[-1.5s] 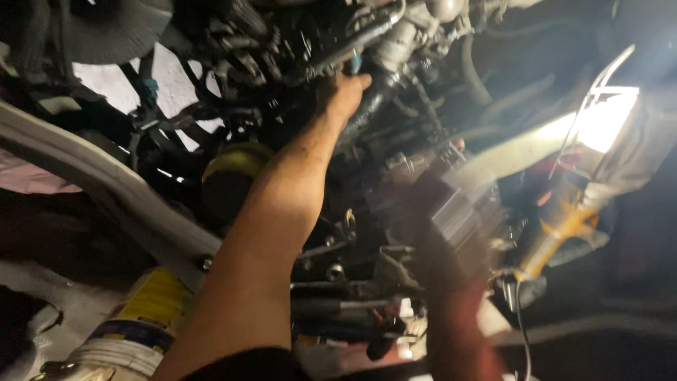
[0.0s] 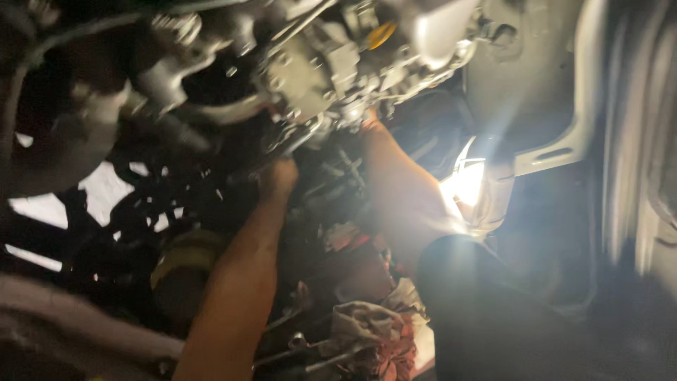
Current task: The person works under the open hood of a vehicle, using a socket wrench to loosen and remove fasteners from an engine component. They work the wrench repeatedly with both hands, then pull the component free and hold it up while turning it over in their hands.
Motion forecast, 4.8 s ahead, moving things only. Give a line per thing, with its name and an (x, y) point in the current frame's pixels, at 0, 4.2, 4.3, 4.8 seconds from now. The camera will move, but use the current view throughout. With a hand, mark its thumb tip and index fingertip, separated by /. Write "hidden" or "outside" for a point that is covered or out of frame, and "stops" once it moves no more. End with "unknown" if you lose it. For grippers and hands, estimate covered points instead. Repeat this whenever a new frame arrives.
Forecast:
left hand: (292, 150)/(285, 148) (292, 140)/(269, 126) (293, 139)/(268, 124) (286, 141)/(268, 146)

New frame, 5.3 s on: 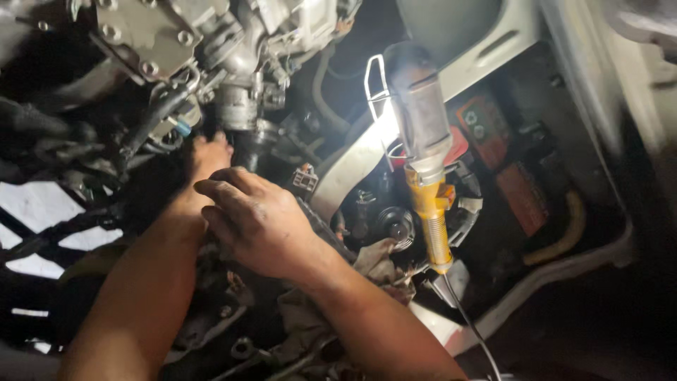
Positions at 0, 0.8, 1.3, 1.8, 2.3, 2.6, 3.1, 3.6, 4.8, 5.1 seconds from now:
chrome socket wrench: hidden (215, 118) (223, 126) (243, 132) hidden hidden hidden hidden hidden hidden
left hand: (223, 135)/(214, 143) (231, 127)/(223, 130) (232, 134)/(228, 134) (246, 141)/(238, 135) (249, 130)/(228, 121) (246, 131)/(227, 121) (247, 143)/(241, 132) (248, 142)/(235, 130) (248, 143)/(245, 134) (247, 141)/(243, 130)
right hand: (209, 217)/(200, 188) (200, 196)/(194, 167) (206, 194)/(201, 170) (301, 83)/(302, 77) (272, 64)/(273, 62) (250, 60)/(250, 57) (245, 60)/(245, 57) (236, 57)/(234, 52) stops

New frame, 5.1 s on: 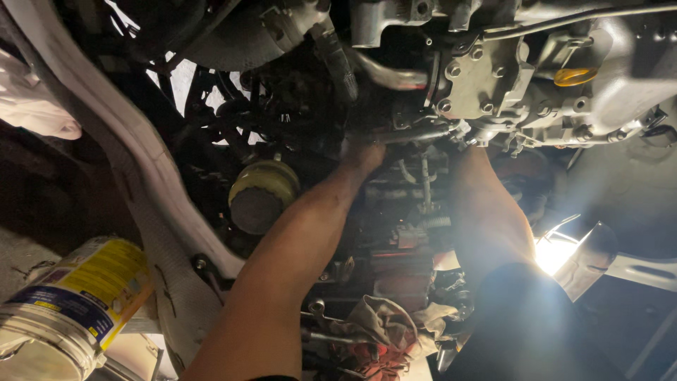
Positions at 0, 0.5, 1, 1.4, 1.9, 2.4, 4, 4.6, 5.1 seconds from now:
left hand: (385, 131)/(387, 119) (388, 128)/(389, 117) (386, 132)/(388, 123) (381, 140)/(383, 127) (379, 141)/(375, 142) (397, 140)/(393, 131) (396, 159)/(394, 154) (394, 151)/(389, 154) (400, 148)/(395, 152)
right hand: (443, 75)/(440, 65) (443, 74)/(439, 63) (440, 71)/(437, 60) (439, 71)/(435, 59) (444, 69)/(439, 57) (452, 81)/(447, 71) (328, 255)/(341, 223) (340, 258)/(354, 232) (346, 249)/(358, 225)

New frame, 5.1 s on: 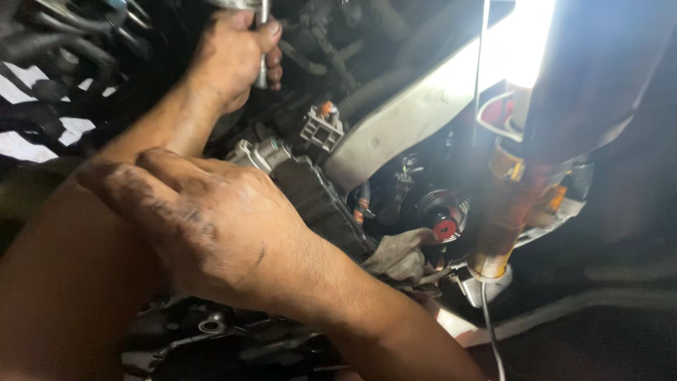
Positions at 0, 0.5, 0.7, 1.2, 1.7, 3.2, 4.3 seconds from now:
chrome socket wrench: (261, 48) (283, 22) (296, 13) hidden hidden hidden hidden
left hand: (279, 24)/(278, 36) (299, 15)/(295, 7) (311, 9)/(306, 11) (320, 28)/(313, 25) (301, 1)/outside (316, 21)/(315, 26) (305, 31)/(305, 31)
right hand: (156, 220)/(106, 175) (242, 101)/(234, 69) outside outside outside outside outside

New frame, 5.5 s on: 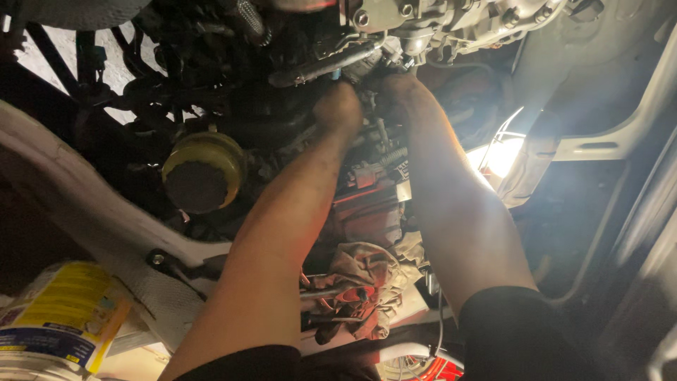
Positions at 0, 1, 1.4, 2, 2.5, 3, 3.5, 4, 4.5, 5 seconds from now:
left hand: (352, 89)/(350, 92) (351, 85)/(349, 89) (355, 84)/(351, 83) (365, 93)/(352, 85) (356, 97)/(349, 90) (363, 95)/(357, 94) (358, 93)/(353, 93) (362, 96)/(361, 98) stops

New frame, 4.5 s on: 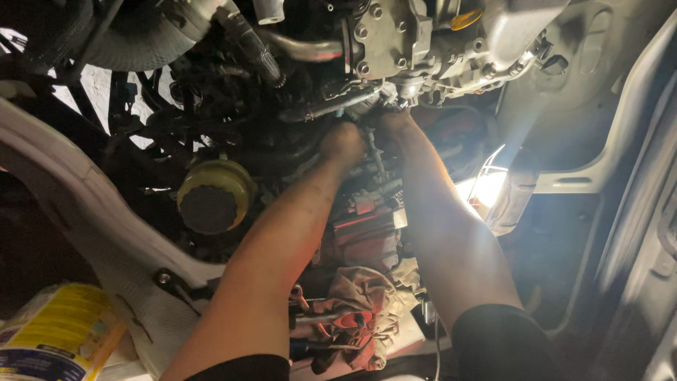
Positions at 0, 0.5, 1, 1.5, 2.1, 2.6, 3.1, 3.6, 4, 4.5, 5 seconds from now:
left hand: (361, 139)/(355, 137) (361, 138)/(360, 137) (359, 138)/(358, 135) (369, 131)/(363, 132) (361, 133)/(358, 113) (356, 144)/(359, 129) (361, 149)/(359, 132) (364, 145)/(361, 134) (367, 134)/(361, 127) (369, 122)/(362, 114) (360, 131)/(352, 123)
right hand: (367, 102)/(364, 110) (367, 105)/(364, 112) (367, 105)/(365, 111) (385, 102)/(388, 104) (397, 72)/(376, 65) (395, 73)/(383, 70) (401, 71)/(390, 67) (406, 64)/(387, 58) (407, 67)/(388, 64) (400, 66)/(380, 66) (400, 67)/(379, 71)

